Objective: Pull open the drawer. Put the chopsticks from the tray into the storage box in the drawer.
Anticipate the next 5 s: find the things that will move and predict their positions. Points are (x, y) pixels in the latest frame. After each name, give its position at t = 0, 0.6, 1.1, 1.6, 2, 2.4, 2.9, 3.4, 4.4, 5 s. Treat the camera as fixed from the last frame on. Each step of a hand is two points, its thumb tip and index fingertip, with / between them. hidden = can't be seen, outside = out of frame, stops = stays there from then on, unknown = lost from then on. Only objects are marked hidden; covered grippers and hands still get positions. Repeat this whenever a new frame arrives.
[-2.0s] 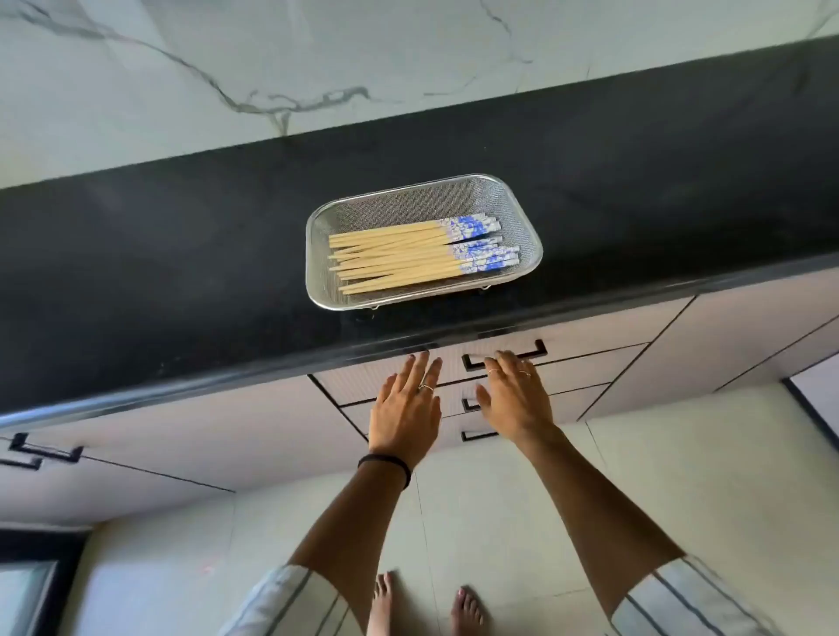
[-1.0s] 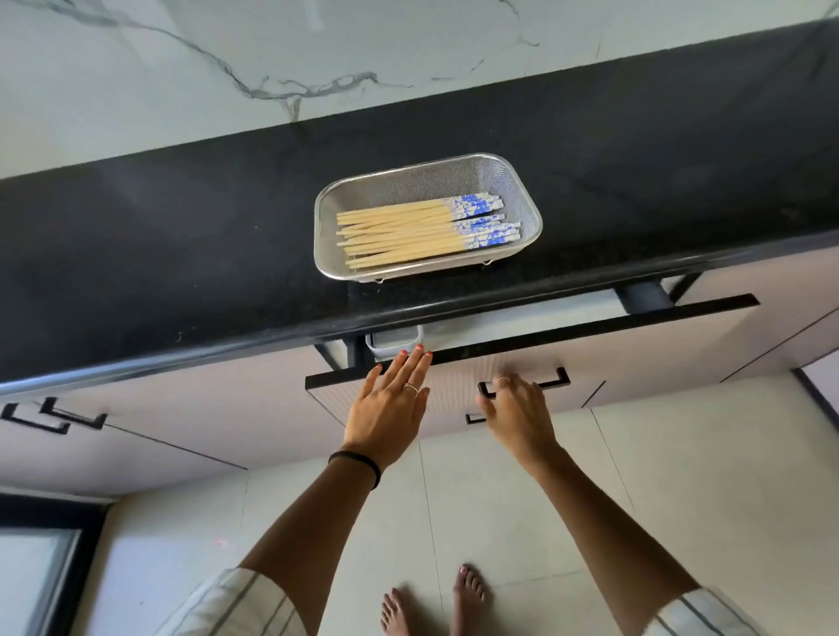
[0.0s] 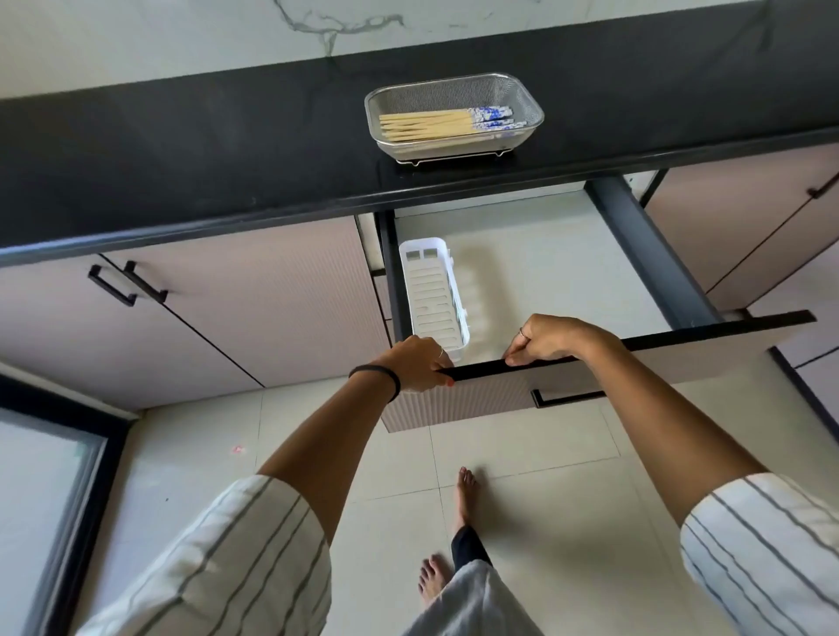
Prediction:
wide drawer with black handle: (544, 288) (560, 318) (564, 330) (554, 347) stops
bunch of wooden chopsticks with blue-white ends: hidden hidden hidden hidden hidden (454, 134) (467, 90) (465, 286) (432, 340) (428, 349)
left hand: (450, 380)/(451, 371) (464, 447)/(459, 434) (478, 426)/(462, 427) (419, 177)/(383, 144) (422, 167)/(382, 125) (424, 184)/(379, 133) (416, 195)/(373, 129) (408, 196)/(375, 126) (405, 205)/(376, 136) (404, 207)/(377, 137)
right hand: (507, 364)/(504, 361) (527, 424)/(523, 417) (523, 423)/(524, 423) (490, 129)/(483, 133) (469, 140)/(468, 128) (467, 150)/(458, 136) (488, 102)/(481, 95) (464, 294)/(460, 299) (451, 353)/(443, 348) (447, 362)/(440, 338)

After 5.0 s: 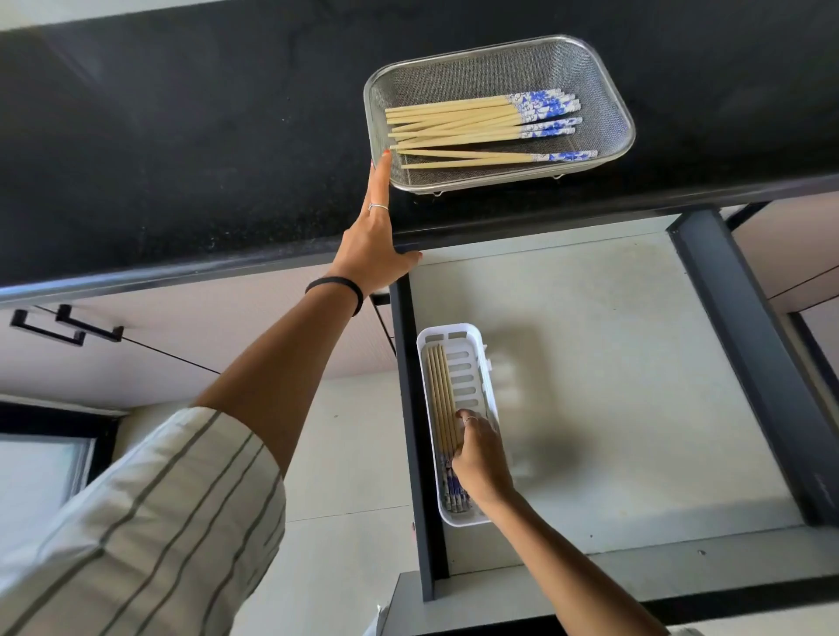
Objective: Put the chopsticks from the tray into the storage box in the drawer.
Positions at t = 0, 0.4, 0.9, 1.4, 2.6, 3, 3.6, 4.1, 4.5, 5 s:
left hand: (419, 253)/(382, 154) (418, 255)/(380, 154) (417, 256)/(382, 155) (418, 255)/(382, 154) (417, 255)/(382, 154) (416, 255)/(382, 155) (415, 256)/(382, 154) (417, 260)/(384, 160) (413, 255)/(382, 157) (414, 250)/(399, 172)
right hand: (469, 450)/(461, 410) (467, 448)/(458, 414) (462, 451)/(435, 413) (461, 458)/(432, 414) (464, 449)/(448, 419) (458, 443)/(442, 418) (459, 441)/(447, 413) (468, 354)/(456, 340) (517, 144)/(506, 132) (513, 178)/(511, 116)

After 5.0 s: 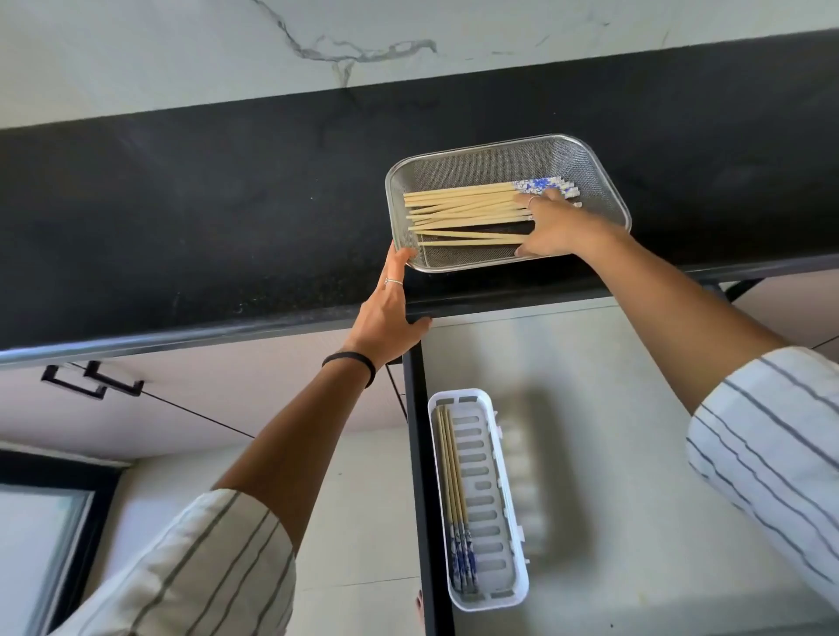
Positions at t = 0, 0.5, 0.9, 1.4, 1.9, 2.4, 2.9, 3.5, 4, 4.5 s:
bunch of wooden chopsticks with blue-white ends: (505, 237) (505, 231) (517, 202) (517, 482) (480, 498) (466, 494) (465, 494) stops
right hand: (520, 254)/(518, 200) (532, 237)/(521, 235) (540, 222)/(536, 207) (514, 501)/(502, 505) (483, 514)/(477, 507) (479, 516)/(473, 514) (483, 523)/(475, 507) (474, 519)/(472, 473) (473, 521)/(471, 471) (475, 516)/(470, 479)

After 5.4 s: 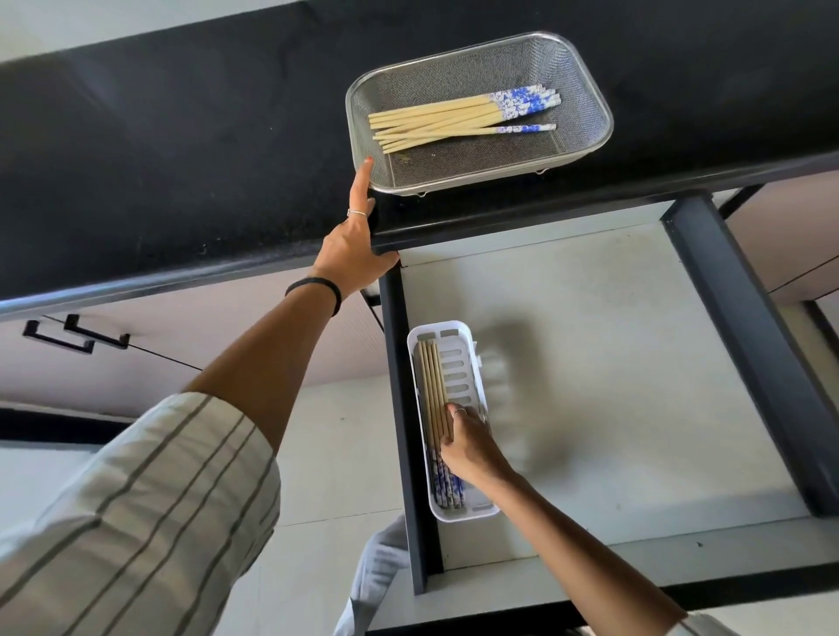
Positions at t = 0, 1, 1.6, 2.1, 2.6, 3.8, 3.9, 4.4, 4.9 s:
bunch of wooden chopsticks with blue-white ends: hidden (470, 131) (471, 134) (479, 131) (495, 166) (450, 421) stops
right hand: (451, 439)/(449, 404) (493, 158)/(480, 125) (497, 151)/(480, 116) (492, 142)/(482, 139) (502, 192)/(482, 199) (472, 439)/(462, 408) (473, 445)/(463, 405) (459, 450)/(456, 398) (454, 450)/(456, 402)

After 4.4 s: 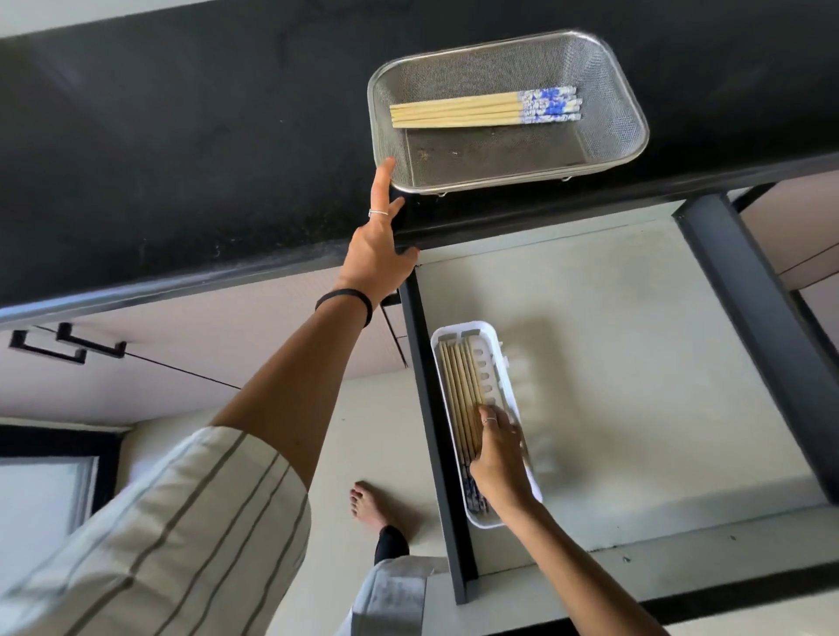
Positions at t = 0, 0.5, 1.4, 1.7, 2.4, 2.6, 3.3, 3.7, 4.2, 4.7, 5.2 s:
right hand: (487, 455)/(481, 401) (482, 455)/(481, 405) (485, 449)/(485, 410) (488, 452)/(485, 413) (478, 441)/(468, 392) (476, 440)/(466, 392) (480, 437)/(465, 388) (482, 444)/(479, 390) (486, 432)/(476, 394) (485, 443)/(477, 401) (473, 439)/(481, 398)

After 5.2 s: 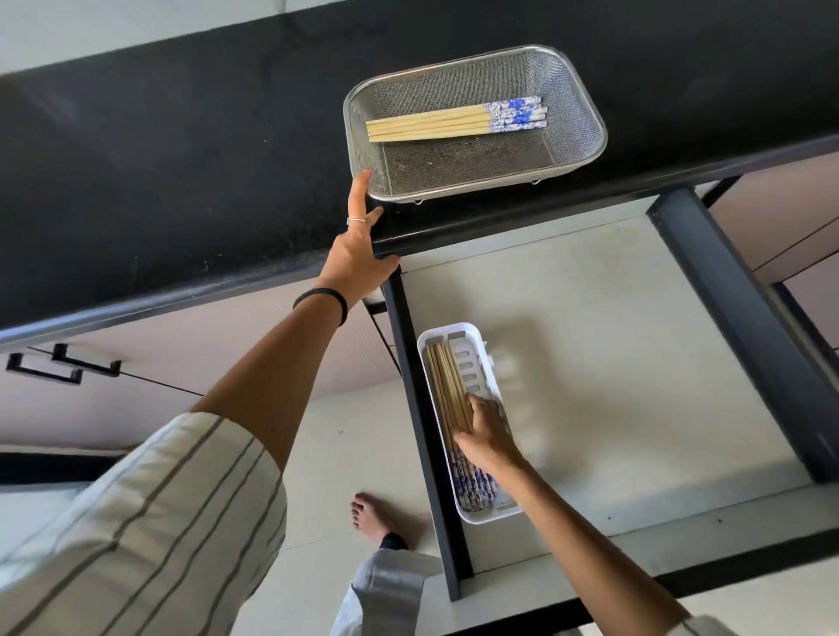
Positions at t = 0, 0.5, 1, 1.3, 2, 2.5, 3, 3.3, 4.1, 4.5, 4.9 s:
bunch of wooden chopsticks with blue-white ends: hidden hidden hidden hidden hidden hidden (462, 126) (460, 124) (468, 126) (492, 106) (527, 327)
right hand: (463, 436)/(469, 397) (461, 439)/(459, 401) (467, 434)/(457, 401) (460, 428)/(453, 402) (468, 422)/(462, 395) (495, 301)/(485, 285) (498, 133)/(495, 97) (498, 151)/(485, 113) (494, 137)/(477, 120) (489, 126)/(488, 135) (511, 341)/(508, 354)

